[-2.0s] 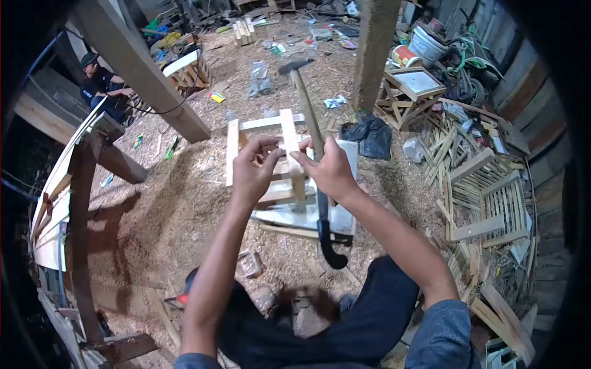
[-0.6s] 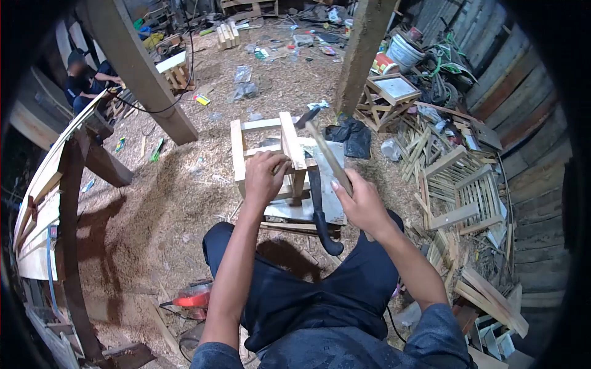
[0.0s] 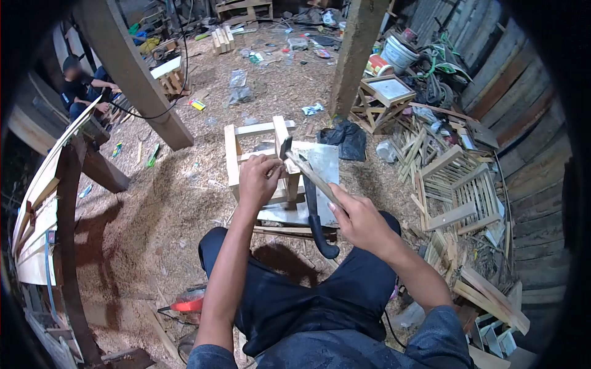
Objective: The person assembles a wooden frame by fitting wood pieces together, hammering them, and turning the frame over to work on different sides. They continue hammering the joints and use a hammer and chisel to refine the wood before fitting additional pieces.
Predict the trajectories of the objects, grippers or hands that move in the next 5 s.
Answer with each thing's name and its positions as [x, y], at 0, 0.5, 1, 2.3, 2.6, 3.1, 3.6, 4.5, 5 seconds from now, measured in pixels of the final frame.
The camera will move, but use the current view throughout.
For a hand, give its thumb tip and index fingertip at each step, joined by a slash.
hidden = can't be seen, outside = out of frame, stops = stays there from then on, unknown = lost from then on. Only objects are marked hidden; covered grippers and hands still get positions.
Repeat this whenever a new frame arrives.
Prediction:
hammer with wooden handle: [315, 179] [315, 175] [319, 175] [312, 177] [312, 178] [316, 182] [330, 162] [315, 176] [315, 170]
right hand: [334, 206]/[333, 182] [333, 206]/[331, 182] [340, 210]/[338, 185] [339, 206]/[335, 176] [340, 209]/[336, 177] [343, 207]/[339, 177] [351, 202]/[352, 175] [341, 216]/[338, 186] [342, 216]/[338, 186]

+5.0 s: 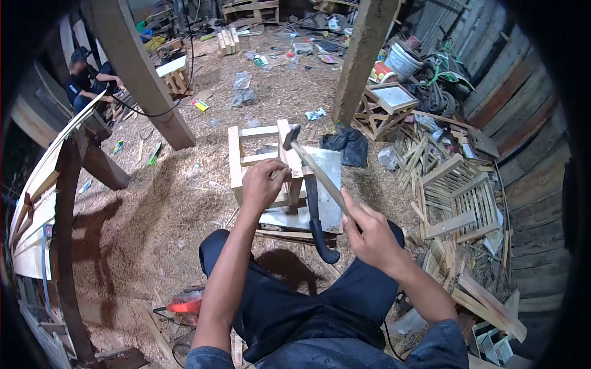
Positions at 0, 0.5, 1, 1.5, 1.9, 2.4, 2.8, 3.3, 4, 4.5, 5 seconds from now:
left hand: [289, 170]/[285, 168] [280, 181]/[284, 163] [288, 180]/[285, 162] [288, 182]/[283, 166] [285, 184]/[282, 166] [286, 184]/[284, 170] [289, 182]/[283, 167] [287, 180]/[285, 166] [289, 182]/[284, 169] [257, 188]/[253, 174] [277, 185]/[273, 166]

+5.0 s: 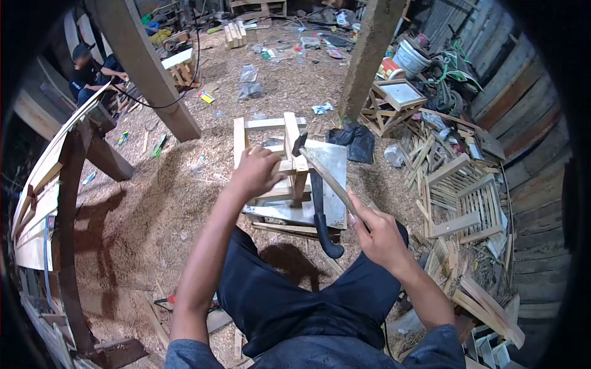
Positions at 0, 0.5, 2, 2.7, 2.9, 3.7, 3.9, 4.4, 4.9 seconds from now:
left hand: [282, 178]/[278, 159] [283, 177]/[283, 160] [268, 175]/[258, 165] [287, 173]/[279, 161] [288, 174]/[280, 160] [295, 175]/[290, 159] [292, 174]/[286, 158] [294, 174]/[281, 164] [290, 176]/[287, 159]

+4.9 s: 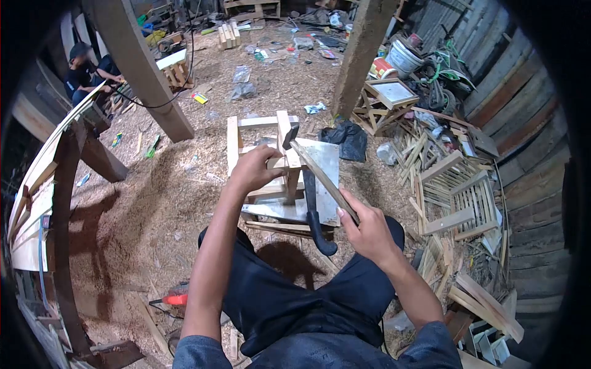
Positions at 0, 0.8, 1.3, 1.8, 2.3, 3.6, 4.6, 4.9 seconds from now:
hammer with wooden handle: [318, 172] [315, 176] [315, 173] [314, 173] [318, 166] [319, 170] [317, 159] [318, 167]
left hand: [283, 173]/[279, 157] [280, 165]/[280, 159] [283, 170]/[284, 162] [281, 170]/[287, 162] [280, 169]/[288, 162] [259, 174]/[254, 160] [278, 174]/[270, 161] [278, 175]/[271, 162]
right hand: [343, 212]/[343, 190] [342, 217]/[337, 188] [344, 216]/[338, 186] [343, 215]/[337, 186] [344, 212]/[339, 183] [347, 214]/[341, 185] [349, 213]/[345, 180] [351, 211]/[349, 178]

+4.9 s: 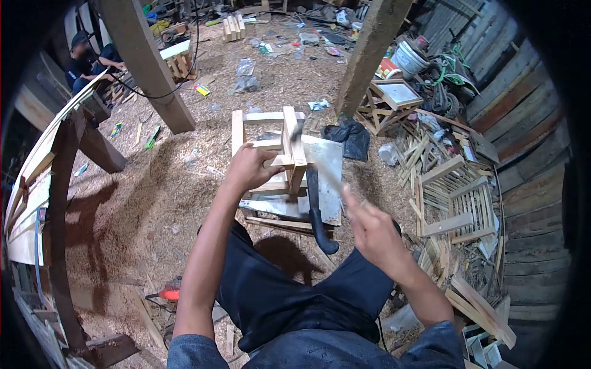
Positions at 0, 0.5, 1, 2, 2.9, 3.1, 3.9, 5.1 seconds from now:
hammer with wooden handle: [325, 166] [328, 156] [343, 144] [332, 158] [329, 169] [346, 147] [338, 154] [325, 175]
right hand: [356, 212]/[356, 179] [356, 211]/[358, 177] [360, 208]/[363, 176] [359, 209]/[356, 176] [361, 209]/[363, 179] [360, 209]/[362, 177] [353, 219]/[354, 187] [352, 224]/[347, 193]

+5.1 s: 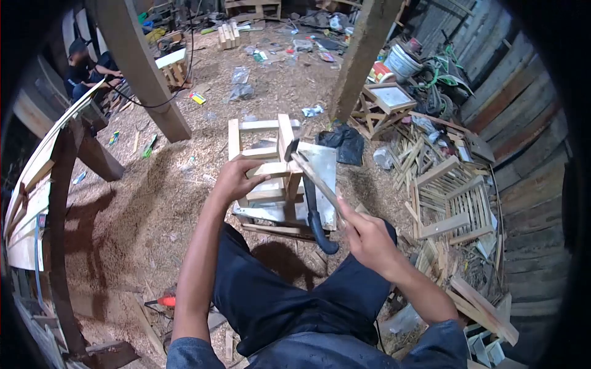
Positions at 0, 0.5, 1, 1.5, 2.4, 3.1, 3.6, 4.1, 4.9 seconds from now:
hammer with wooden handle: [317, 181] [316, 187] [322, 186] [324, 155] [312, 129] [312, 124] [306, 135] [329, 127] [332, 147]
small wooden stool frame: [265, 160] [265, 160] [266, 160] [266, 163] [258, 167] [263, 174] [250, 160] [270, 150] [273, 157]
left hand: [267, 178]/[260, 163] [267, 180]/[260, 165] [268, 179]/[261, 164] [267, 147]/[254, 162] [217, 132]/[232, 144] [200, 127]/[232, 145] [259, 152]/[214, 119] [257, 159]/[234, 122] [282, 178]/[266, 155]
right hand: [345, 228]/[339, 198] [345, 231]/[338, 203] [350, 226]/[347, 195] [317, 180]/[327, 180] [295, 130]/[302, 144] [298, 134]/[308, 144] [307, 160]/[308, 158] [317, 131]/[318, 144] [344, 181]/[347, 160]

